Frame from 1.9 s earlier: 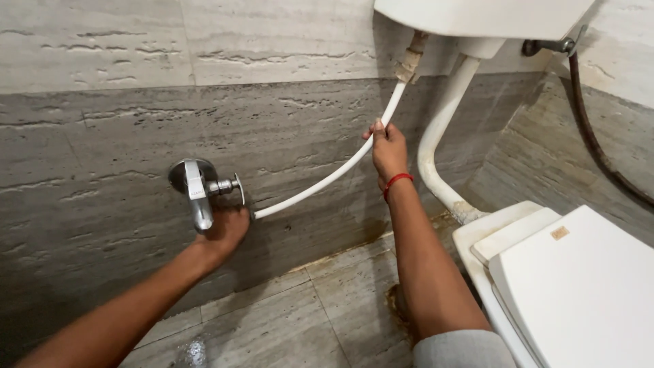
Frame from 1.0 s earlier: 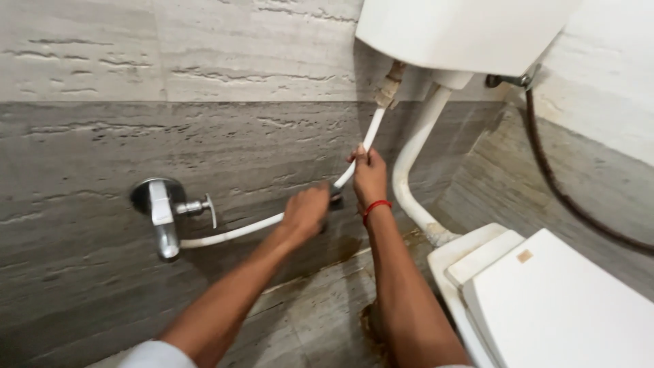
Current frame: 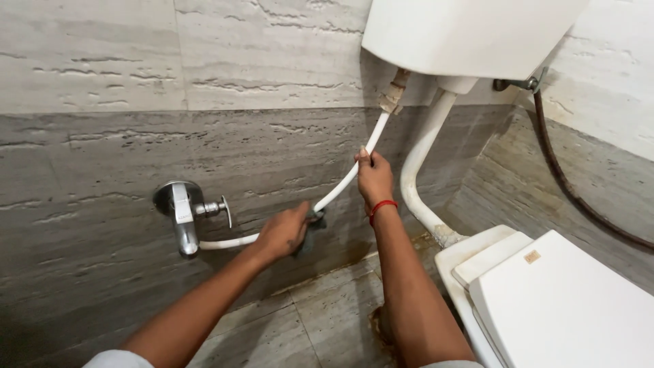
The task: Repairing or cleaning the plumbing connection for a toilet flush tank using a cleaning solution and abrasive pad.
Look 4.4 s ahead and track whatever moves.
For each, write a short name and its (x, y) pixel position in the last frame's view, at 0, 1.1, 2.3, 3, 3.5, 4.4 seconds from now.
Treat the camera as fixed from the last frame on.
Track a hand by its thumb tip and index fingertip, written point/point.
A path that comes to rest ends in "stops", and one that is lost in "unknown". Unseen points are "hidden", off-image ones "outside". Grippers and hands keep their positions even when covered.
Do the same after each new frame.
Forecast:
dark green scouring pad: (312, 225) (244, 240) (352, 196) (312, 220) (242, 240) (241, 242)
left hand: (308, 220)/(304, 213) (220, 238)/(218, 232) (340, 193)/(338, 188) (301, 219)/(300, 211) (230, 245)/(229, 242) (226, 242)/(225, 235)

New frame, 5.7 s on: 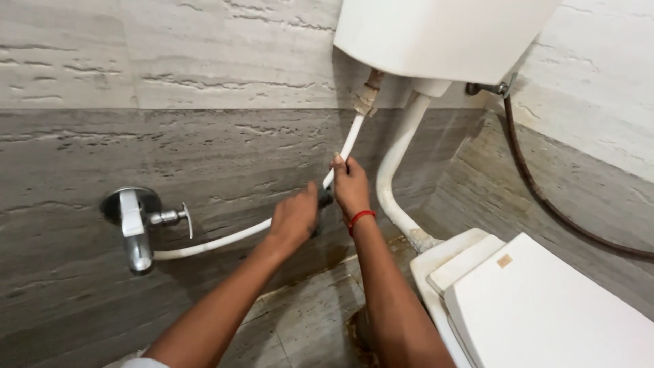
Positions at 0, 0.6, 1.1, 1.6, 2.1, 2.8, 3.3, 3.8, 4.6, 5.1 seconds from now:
dark green scouring pad: (322, 202) (227, 246) (216, 246) (269, 228) (329, 200) (240, 244) (215, 255) (268, 232) (310, 215) (218, 251)
left hand: (309, 204)/(308, 196) (218, 248)/(211, 245) (199, 252)/(200, 245) (252, 236)/(256, 223) (321, 197)/(319, 186) (229, 246)/(228, 242) (199, 259)/(197, 257) (260, 234)/(257, 224) (299, 213)/(297, 207) (203, 255)/(205, 248)

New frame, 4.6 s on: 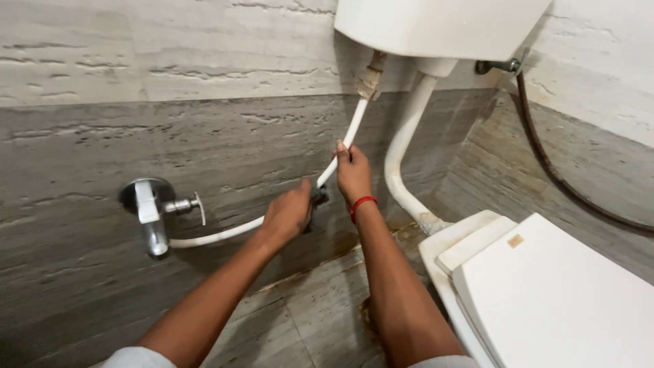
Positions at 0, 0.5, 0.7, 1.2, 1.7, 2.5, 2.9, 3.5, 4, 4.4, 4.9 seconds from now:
dark green scouring pad: (316, 200) (229, 239) (208, 240) (227, 235) (276, 216) (285, 209) (153, 266) (231, 234) (293, 213) (337, 190) (268, 234)
left hand: (305, 199)/(303, 193) (214, 243)/(215, 236) (182, 259)/(201, 232) (212, 242)/(213, 232) (256, 228)/(263, 211) (271, 216)/(274, 205) (185, 254)/(201, 236) (213, 238)/(218, 227) (275, 218)/(279, 205) (325, 189)/(325, 177) (255, 240)/(256, 229)

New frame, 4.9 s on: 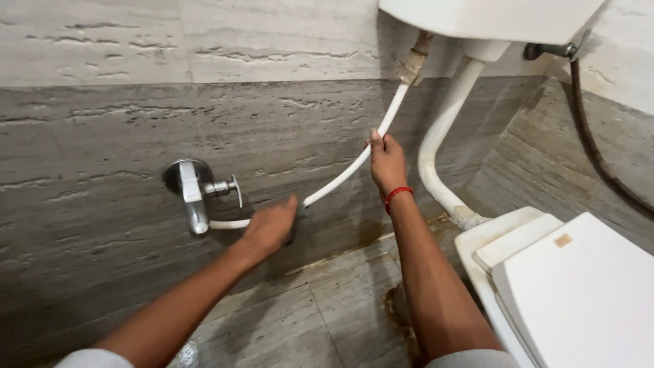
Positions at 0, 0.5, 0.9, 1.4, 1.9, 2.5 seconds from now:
dark green scouring pad: (298, 214) (243, 217) (266, 213) (316, 195) (367, 179) (263, 218)
left hand: (285, 218)/(287, 208) (226, 221)/(226, 217) (245, 221)/(252, 204) (297, 203)/(303, 187) (354, 177)/(353, 163) (250, 229)/(253, 217)

